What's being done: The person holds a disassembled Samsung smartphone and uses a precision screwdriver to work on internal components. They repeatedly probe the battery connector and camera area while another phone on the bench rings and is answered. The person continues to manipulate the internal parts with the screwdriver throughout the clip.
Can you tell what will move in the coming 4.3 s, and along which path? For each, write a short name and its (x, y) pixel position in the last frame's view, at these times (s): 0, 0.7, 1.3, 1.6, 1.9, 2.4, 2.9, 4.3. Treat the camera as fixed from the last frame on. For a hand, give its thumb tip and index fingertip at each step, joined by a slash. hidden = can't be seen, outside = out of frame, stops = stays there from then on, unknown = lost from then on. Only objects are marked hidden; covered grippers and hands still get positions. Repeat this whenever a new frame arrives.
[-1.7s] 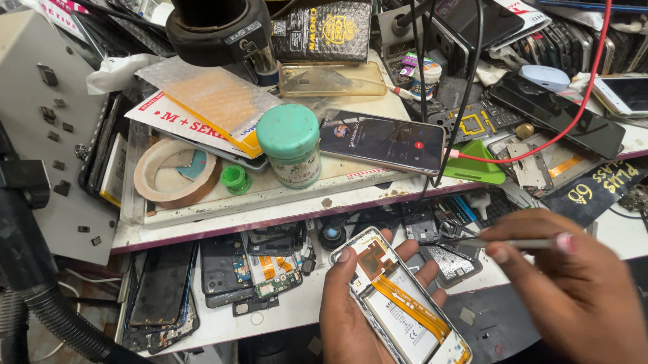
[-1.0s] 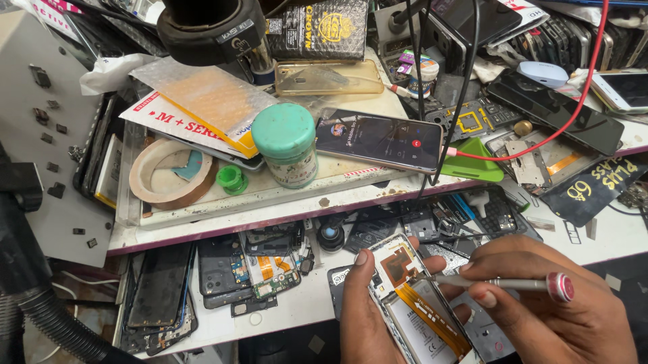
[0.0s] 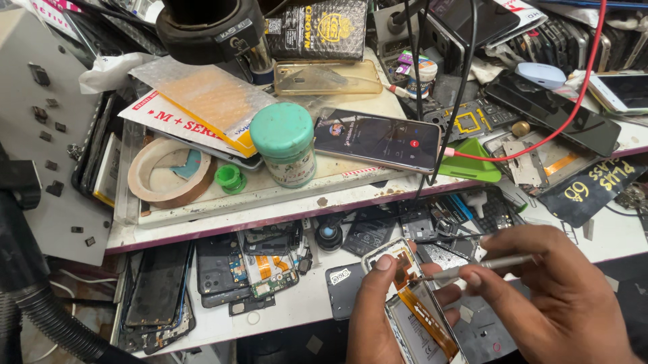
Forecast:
disassembled Samsung smartphone: (416, 308) (414, 310) (415, 310) (408, 310) (402, 305) (400, 289) (362, 304) (334, 303)
silver precision screwdriver with red cap: (481, 266) (477, 267) (475, 269) (467, 272) (485, 249) (463, 273) (464, 263) (427, 254)
left hand: (378, 254)/(408, 252) (379, 253)/(408, 256) (379, 253)/(410, 254) (365, 253)/(399, 255) (369, 259)/(393, 248) (378, 261)/(369, 234) (305, 251)/(343, 228) (241, 282)/(306, 244)
right hand: (478, 271)/(487, 238) (472, 288)/(478, 256) (464, 291)/(470, 251) (463, 288)/(457, 256) (486, 263)/(499, 202) (433, 297)/(425, 261) (455, 266)/(436, 229) (423, 269)/(427, 206)

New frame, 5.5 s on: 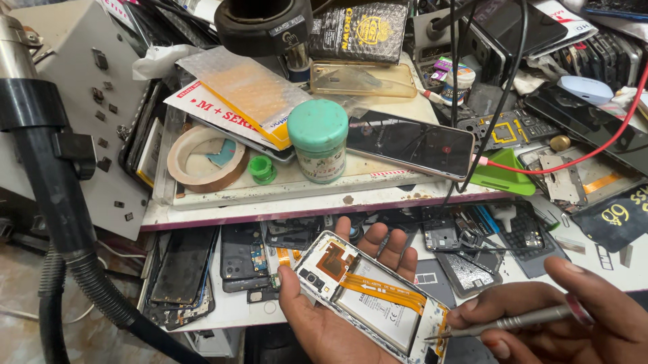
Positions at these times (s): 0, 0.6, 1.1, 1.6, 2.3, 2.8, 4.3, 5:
silver precision screwdriver with red cap: (511, 323) (506, 329) (508, 332) (507, 339) (512, 327) (507, 322) (492, 329) (482, 334)
left hand: (278, 269)/(345, 217) (277, 267)/(346, 219) (275, 267)/(345, 220) (273, 266)/(342, 221) (279, 267)/(349, 221) (277, 268)/(349, 219) (295, 269)/(354, 225) (294, 271)/(352, 229)
right hand: (536, 261)/(481, 296) (541, 283)/(495, 310) (529, 272)/(477, 308) (527, 287)/(483, 324) (548, 273)/(498, 312) (509, 335)/(535, 269) (482, 344)/(493, 308) (475, 342)/(486, 312)

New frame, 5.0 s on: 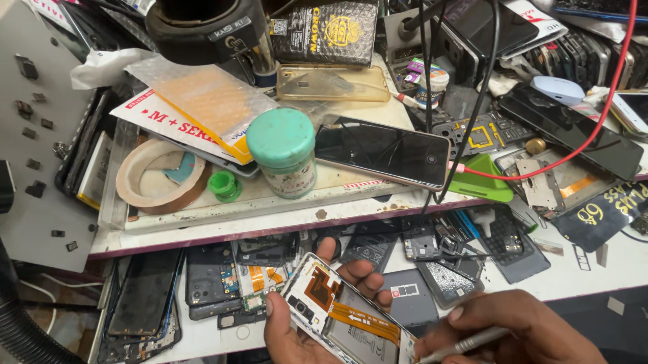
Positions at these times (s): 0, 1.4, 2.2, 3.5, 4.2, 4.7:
disassembled Samsung smartphone: (349, 320) (297, 322) (306, 323) (351, 317) (341, 315) (341, 312)
silver precision screwdriver with red cap: (466, 346) (426, 289) (401, 282) (472, 279) (453, 315) (450, 333)
left hand: (267, 291)/(328, 242) (188, 309)/(270, 254) (203, 302)/(281, 252) (243, 281)/(331, 219) (239, 287)/(318, 221) (246, 288)/(320, 219)
right hand: (459, 355)/(469, 323) (427, 305)/(422, 271) (397, 317)/(388, 307) (449, 319)/(454, 310) outside/(443, 360) outside/(429, 360)

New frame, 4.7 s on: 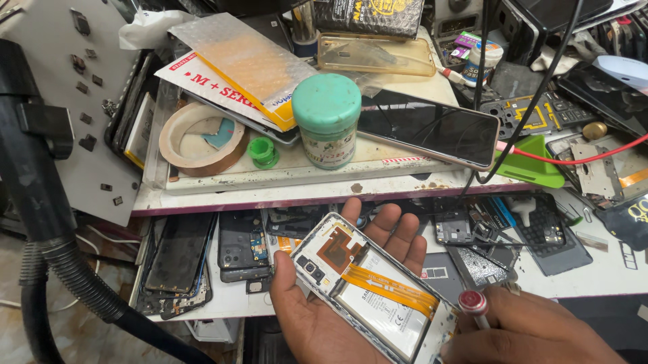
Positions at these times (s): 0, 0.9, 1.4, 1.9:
silver precision screwdriver with red cap: (481, 322) (542, 300) (531, 306) (519, 329)
right hand: outside/(456, 347) (621, 222)/(498, 295) (602, 219)/(485, 292) (579, 258)/(486, 325)

